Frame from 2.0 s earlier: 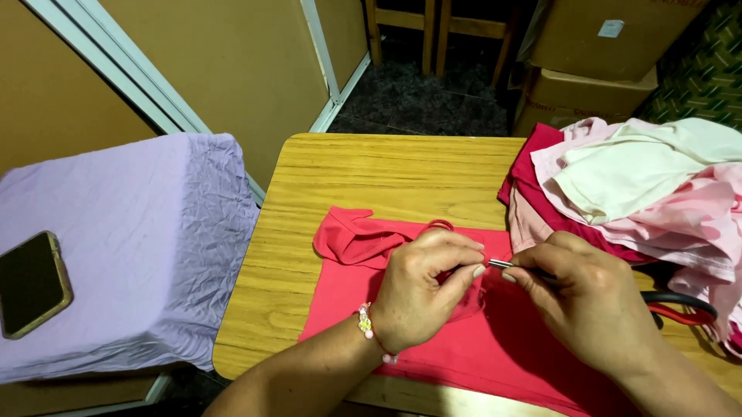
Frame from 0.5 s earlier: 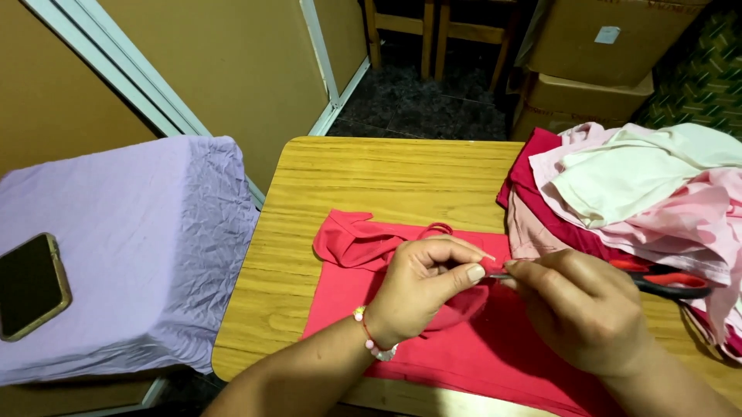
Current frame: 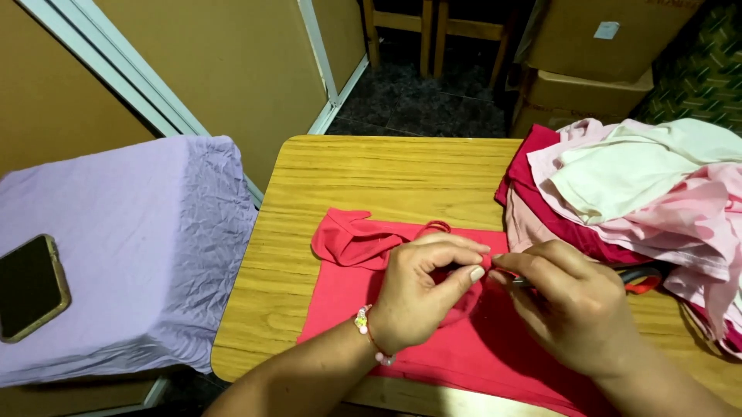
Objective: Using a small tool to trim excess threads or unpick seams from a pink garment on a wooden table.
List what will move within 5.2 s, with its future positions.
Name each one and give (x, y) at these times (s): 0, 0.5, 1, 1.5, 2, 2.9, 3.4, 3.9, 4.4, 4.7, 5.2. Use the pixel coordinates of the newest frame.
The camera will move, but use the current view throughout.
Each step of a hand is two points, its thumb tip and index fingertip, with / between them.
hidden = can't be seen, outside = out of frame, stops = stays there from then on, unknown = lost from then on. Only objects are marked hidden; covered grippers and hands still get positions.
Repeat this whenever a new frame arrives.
scissors with black and red handles: (632, 277) (640, 274) (639, 272) (657, 270) (624, 270) (646, 266) (661, 286) (652, 300) stops
right hand: (500, 276)/(503, 262) (513, 271)/(515, 257) (514, 272)/(506, 259) (525, 259)/(524, 251) (513, 280)/(499, 264) (525, 257)/(518, 250) (522, 262)/(512, 246) (505, 270)/(504, 259) stops

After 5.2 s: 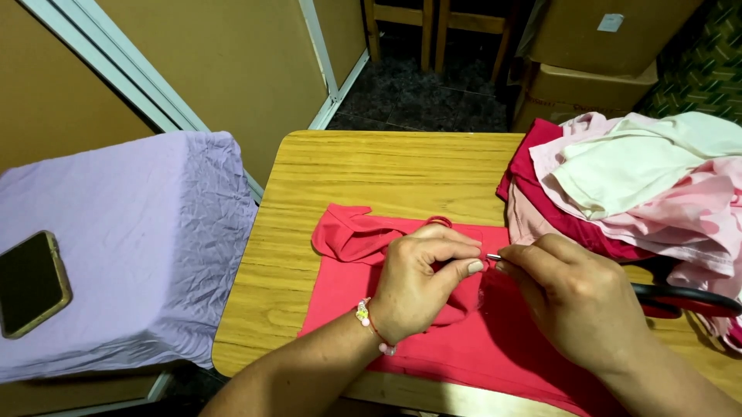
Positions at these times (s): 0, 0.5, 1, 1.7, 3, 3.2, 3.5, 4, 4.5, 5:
scissors with black and red handles: (655, 295) (655, 298) (642, 298) (647, 274) (650, 261) (661, 260) (680, 257) (676, 276) (627, 278) (647, 257)
coral pink fabric strip: (468, 291) (468, 292) (468, 293) (467, 293) (469, 293) (469, 292) (469, 291) (469, 288) (477, 288) (487, 285)
left hand: (482, 263)/(483, 258) (482, 264)/(484, 257) (483, 265)/(485, 258) (482, 267)/(488, 259) (483, 266)/(488, 263) (481, 264)/(486, 261) (477, 262)/(484, 259) (471, 257)/(477, 256) (473, 263)/(491, 262) (487, 274)/(490, 275)
right hand: (504, 267)/(504, 256) (504, 267)/(504, 257) (504, 266)/(502, 258) (505, 269)/(508, 264) (519, 251)/(520, 254) (530, 242)/(532, 248) (548, 234)/(548, 241) (540, 238)/(537, 220) (526, 276)/(497, 244) (540, 262)/(518, 250)

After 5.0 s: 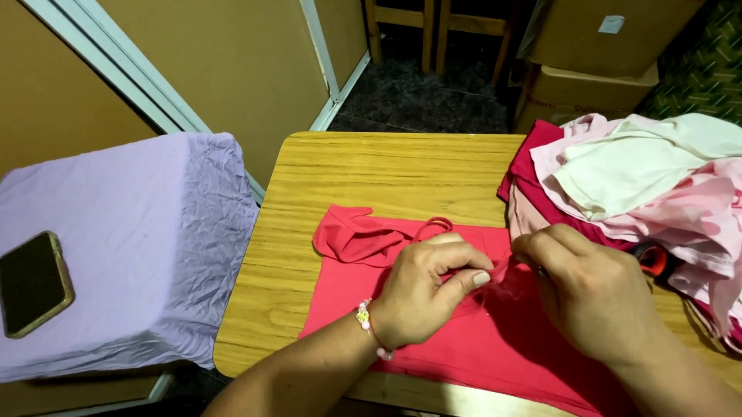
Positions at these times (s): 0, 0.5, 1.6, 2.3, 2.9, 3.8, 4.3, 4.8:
scissors with black and red handles: (647, 257) (620, 261) (622, 260) (571, 276) (572, 246) (661, 302) stops
coral pink fabric strip: (487, 285) (492, 281) (474, 289) (470, 292) stops
left hand: (487, 273)/(490, 275) (494, 281)/(493, 279) (487, 271)/(487, 265) stops
right hand: (540, 262)/(518, 250) (501, 276)/(503, 265) (508, 278)/(504, 263) (542, 253)/(527, 246) (547, 243)/(549, 205) (508, 271)/(509, 260) stops

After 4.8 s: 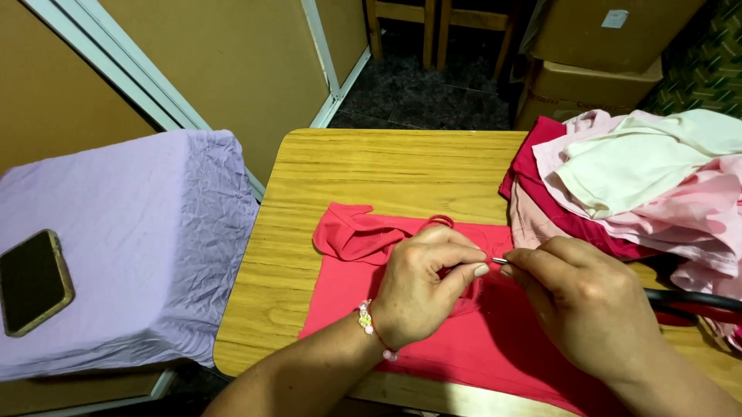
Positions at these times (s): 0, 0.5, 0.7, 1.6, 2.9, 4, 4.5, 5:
scissors with black and red handles: (665, 301) (664, 300) (650, 287) (639, 275) (577, 259) (624, 280) (564, 276) (615, 264)
coral pink fabric strip: (470, 291) (470, 292) (466, 289) (473, 289) (482, 279) (494, 283) (471, 297) (479, 290)
left hand: (486, 264)/(486, 262) (486, 266)/(488, 264) (483, 264)/(483, 260) (485, 266)/(492, 263) (473, 270)/(481, 266) (497, 283)/(503, 284) (491, 269)/(495, 267) (491, 272)/(495, 267)
right hand: (511, 271)/(510, 259) (510, 271)/(510, 259) (506, 284)/(504, 268) (503, 270)/(503, 257) (557, 249)/(535, 213) (519, 280)/(506, 268) (524, 264)/(513, 247) (511, 271)/(504, 258)

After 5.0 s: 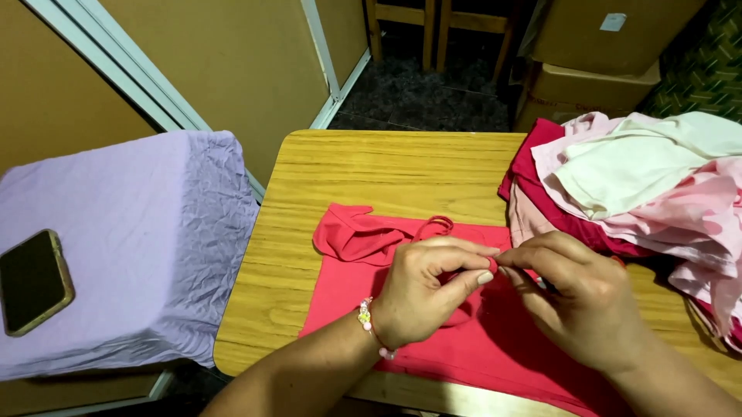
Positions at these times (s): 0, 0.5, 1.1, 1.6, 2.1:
scissors with black and red handles: (612, 265) (554, 283) (621, 260) (582, 272) (639, 244)
left hand: (490, 273)/(494, 268) (487, 272)/(492, 271) (491, 272)/(494, 268) (483, 265)/(495, 268) (476, 267)/(484, 270)
right hand: (510, 272)/(503, 259) (512, 274)/(509, 262) (514, 274)/(512, 263) (545, 246)/(545, 242) (600, 212)/(599, 212)

